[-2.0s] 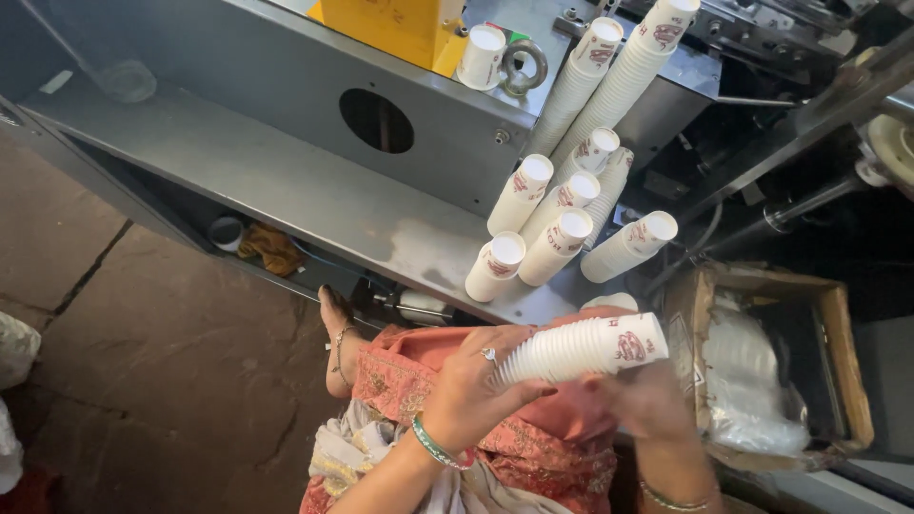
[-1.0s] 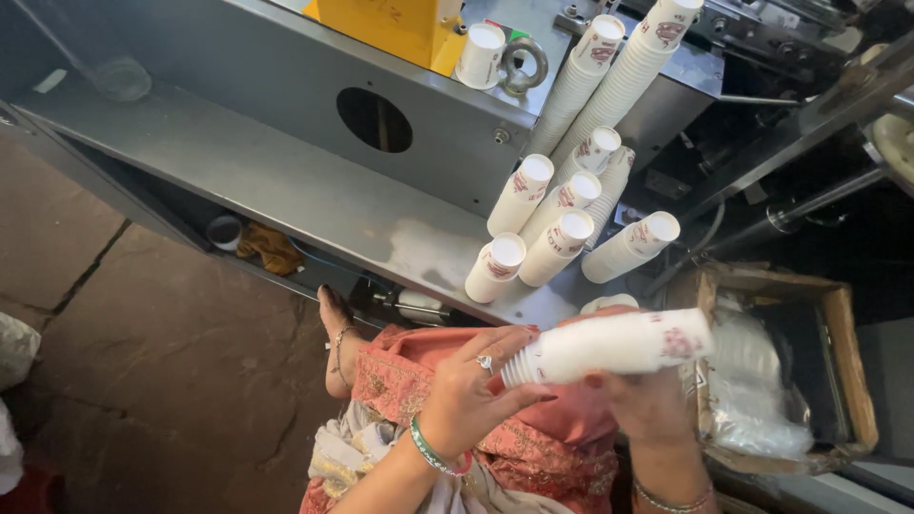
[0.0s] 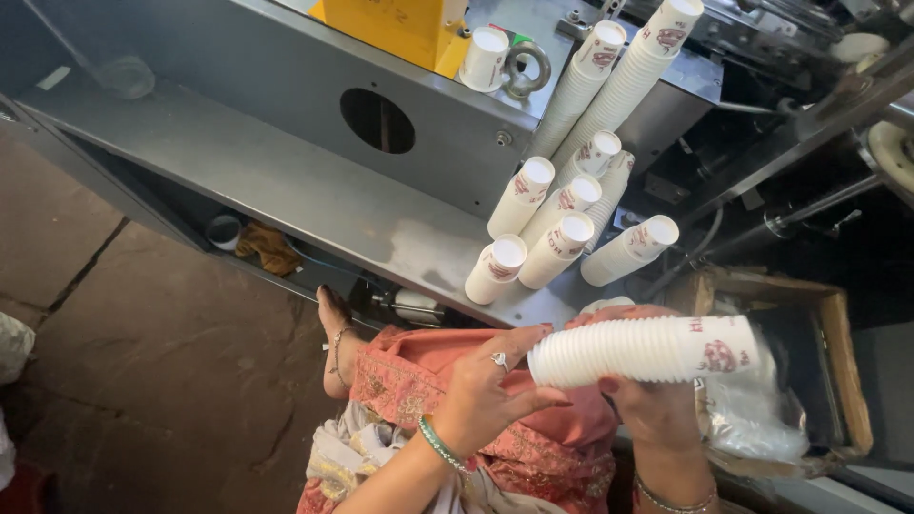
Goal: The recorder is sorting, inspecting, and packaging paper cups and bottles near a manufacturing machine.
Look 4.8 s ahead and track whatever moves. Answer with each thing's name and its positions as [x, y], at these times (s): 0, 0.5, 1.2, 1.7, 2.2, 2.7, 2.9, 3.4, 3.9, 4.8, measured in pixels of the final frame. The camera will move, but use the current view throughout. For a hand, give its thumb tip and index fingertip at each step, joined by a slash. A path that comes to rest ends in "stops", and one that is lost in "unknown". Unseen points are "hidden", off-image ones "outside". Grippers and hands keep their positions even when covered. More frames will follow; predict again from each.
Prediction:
stack of white printed paper cups: [640, 351] [538, 296] [530, 290] [523, 289] [523, 289] [523, 289] [523, 289] [528, 251] [524, 230] [524, 230]
stack of white printed paper cups: [630, 251] [630, 251] [630, 251] [630, 251] [614, 252] [562, 312] [560, 312] [559, 313] [524, 298] [517, 295]
left hand: [564, 400]/[544, 329] [491, 313]/[474, 305] [486, 303]/[472, 269] [463, 309]/[456, 297] [491, 329]/[488, 327] [501, 328]/[502, 324] [504, 330]/[502, 327] [506, 318]/[507, 315] [488, 324]/[481, 330] [520, 319]/[513, 344]
right hand: [602, 375]/[618, 321] [519, 323]/[536, 288] [504, 314]/[528, 285] [658, 273]/[669, 254] [588, 278]/[607, 246] [539, 336]/[556, 308] [537, 335]/[555, 307] [538, 341]/[554, 309] [521, 329]/[529, 306] [547, 313]/[547, 264]

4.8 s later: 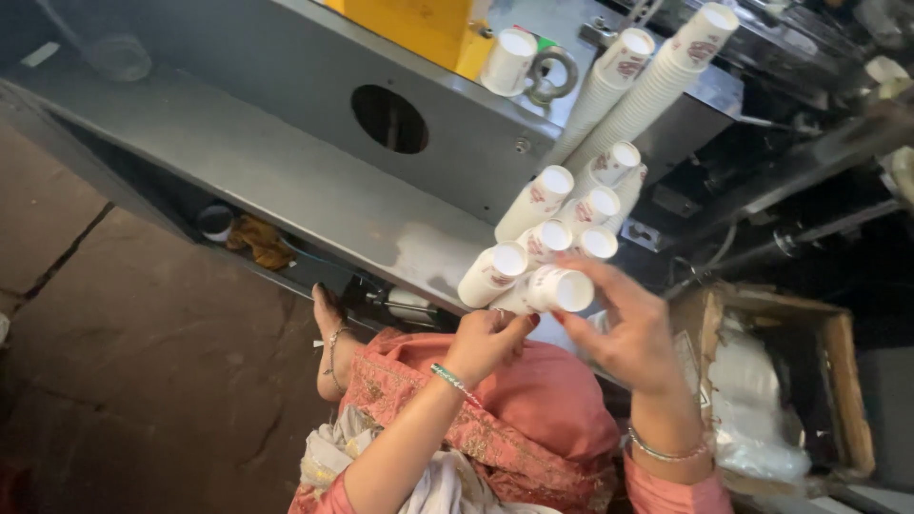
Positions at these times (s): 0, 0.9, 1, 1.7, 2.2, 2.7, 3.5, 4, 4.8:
stack of white printed paper cups: [531, 294] [569, 244] stops
stack of white printed paper cups: [628, 196] [628, 196] [643, 178] [727, 253] [540, 286] [541, 283] [536, 286] [541, 284] [559, 336]
left hand: [532, 318]/[522, 343] [563, 312]/[560, 313] [562, 309]/[561, 309] [516, 317]/[516, 316] [518, 265]/[513, 260] [506, 280]/[506, 279] [544, 309]/[540, 333] [524, 313]/[516, 321] [544, 367]/[529, 326]
right hand: [565, 316]/[569, 266] [637, 211]/[655, 226] [621, 203]/[631, 231] [664, 283]/[684, 253] [527, 318]/[533, 294] [574, 308]/[582, 274] [605, 287]/[616, 273] [594, 282]/[604, 268] [576, 349]/[594, 299]

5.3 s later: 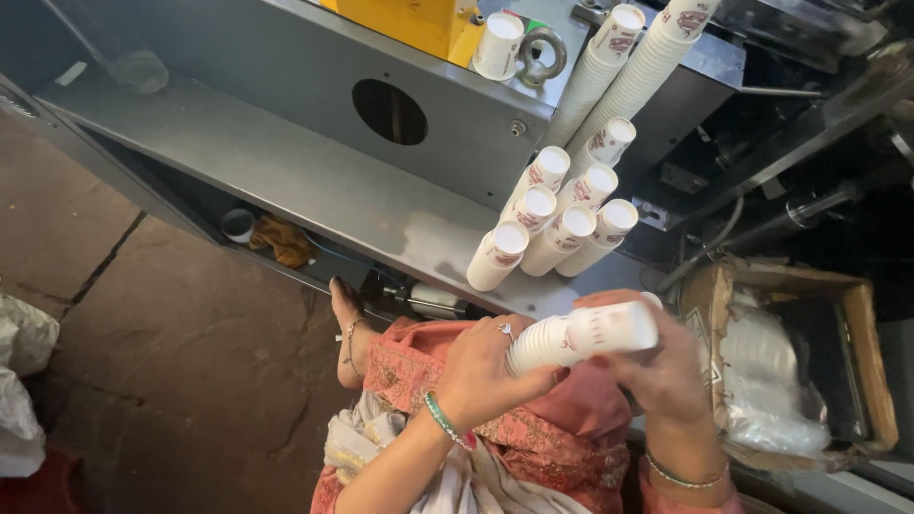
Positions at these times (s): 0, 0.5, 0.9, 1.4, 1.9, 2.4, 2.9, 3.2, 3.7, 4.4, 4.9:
stack of white printed paper cups: [578, 337] [587, 334] [589, 333] [582, 345] [611, 340] [625, 338] [633, 351] [644, 348] [671, 341] [542, 277] [540, 276]
left hand: [561, 375]/[537, 339] [562, 378]/[532, 319] [554, 376]/[538, 311] [555, 386]/[540, 321] [557, 385]/[538, 323] [550, 383]/[539, 324] [568, 388]/[547, 326] [551, 376]/[540, 321] [565, 391]/[548, 321] [494, 283]/[474, 266] [496, 286]/[486, 247]
right hand: [588, 362]/[587, 310] [607, 349]/[605, 304] [617, 348]/[608, 300] [590, 363]/[595, 316] [599, 363]/[598, 312] [629, 355]/[624, 308] [602, 372]/[622, 316] [618, 370]/[641, 315] [647, 366]/[667, 308] [524, 307]/[541, 278] [524, 309]/[537, 286]

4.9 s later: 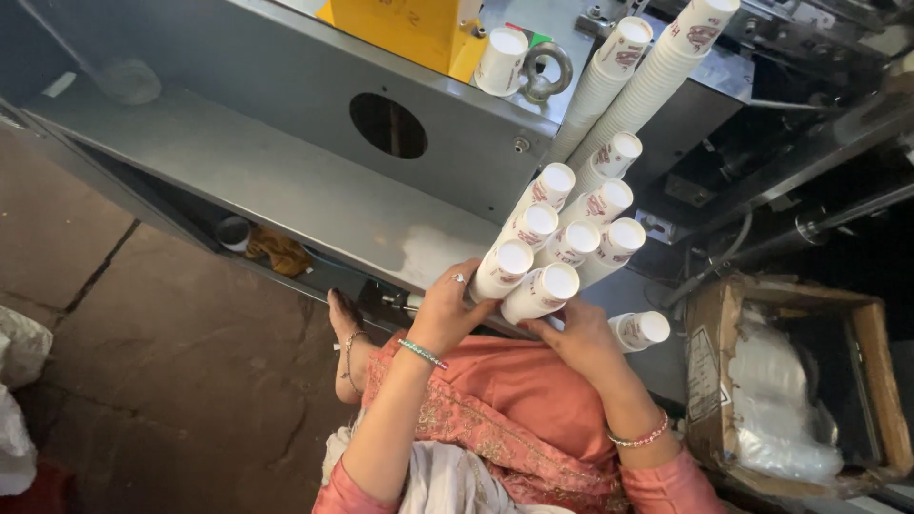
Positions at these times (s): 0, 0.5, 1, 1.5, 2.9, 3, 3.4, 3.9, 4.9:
stack of white printed paper cups: [501, 271] [489, 271] [560, 378] [555, 384] [570, 389] [571, 388] [573, 391] [593, 397] [636, 390]
left hand: [495, 301]/[485, 261] [483, 304]/[471, 264] [530, 398]/[523, 341] [548, 408]/[519, 378] [552, 426]/[525, 369] [555, 427]/[525, 369] [548, 429]/[529, 365] [550, 433]/[538, 365] [559, 444]/[536, 371]
right hand: [524, 324]/[537, 299] [639, 328]/[653, 308] [544, 395]/[545, 350] [570, 414]/[564, 350] [593, 409]/[592, 352] [593, 407]/[594, 349] [605, 410]/[598, 354] [602, 423]/[589, 358] [613, 412]/[620, 352]

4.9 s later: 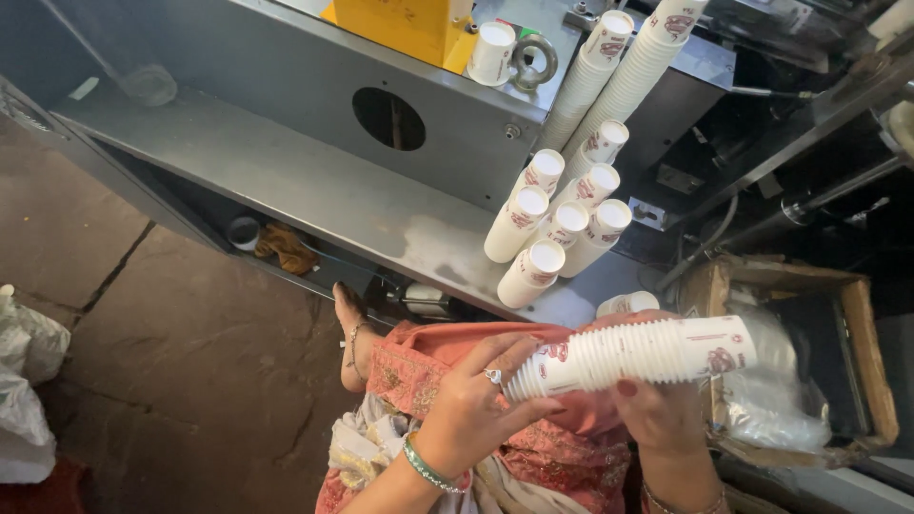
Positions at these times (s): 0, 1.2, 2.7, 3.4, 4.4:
stack of white printed paper cups: [628, 357] [639, 360] [508, 263] [513, 253] [513, 253]
left hand: [558, 411]/[535, 344] [571, 385]/[551, 324] [485, 297]/[481, 268] [477, 303]/[477, 282] [721, 386]/[713, 354]
right hand: [607, 380]/[615, 328] [593, 374]/[606, 318] [628, 314]/[636, 307] [714, 318]/[709, 303] [741, 375]/[730, 375]

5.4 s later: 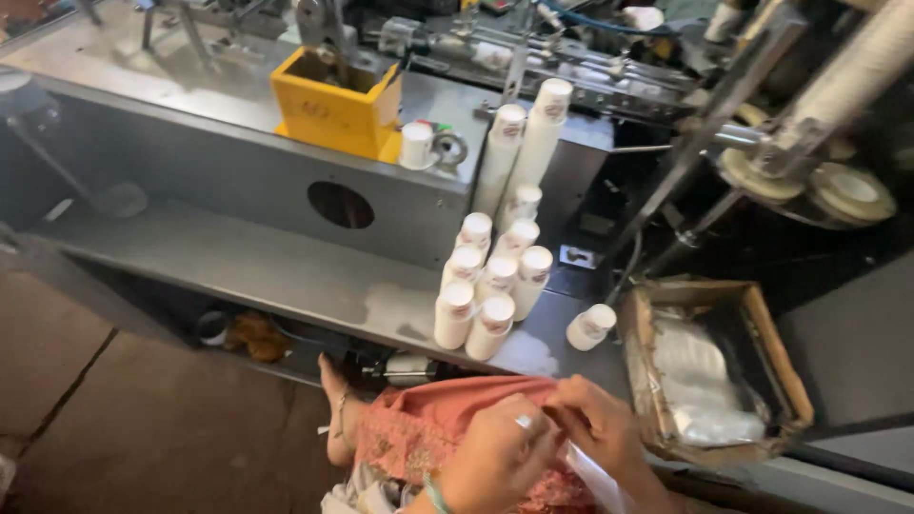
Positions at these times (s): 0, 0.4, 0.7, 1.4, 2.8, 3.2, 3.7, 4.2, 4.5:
stack of white printed paper cups: [490, 327] [490, 327] [498, 386] [529, 495] hidden hidden hidden hidden hidden
clear plastic sleeve: [588, 471] [523, 332] [499, 386] [529, 495] hidden hidden hidden hidden hidden
white printed paper cup: hidden hidden hidden hidden hidden [588, 323] [593, 320] [502, 317] [497, 323]
left hand: [546, 436]/[543, 439] [484, 343]/[490, 341] [468, 380]/[468, 380] [567, 483]/[555, 448] [448, 325]/[446, 315] [449, 350]/[447, 341] [444, 347]/[427, 331] [449, 357]/[435, 339] [441, 360]/[433, 343]
right hand: [546, 411]/[552, 408] [527, 305]/[524, 299] [503, 358]/[503, 352] [583, 466]/[576, 445] [552, 326]/[559, 307] [594, 330]/[604, 326] [588, 329]/[600, 321] [497, 339]/[506, 325] [525, 287]/[535, 271]

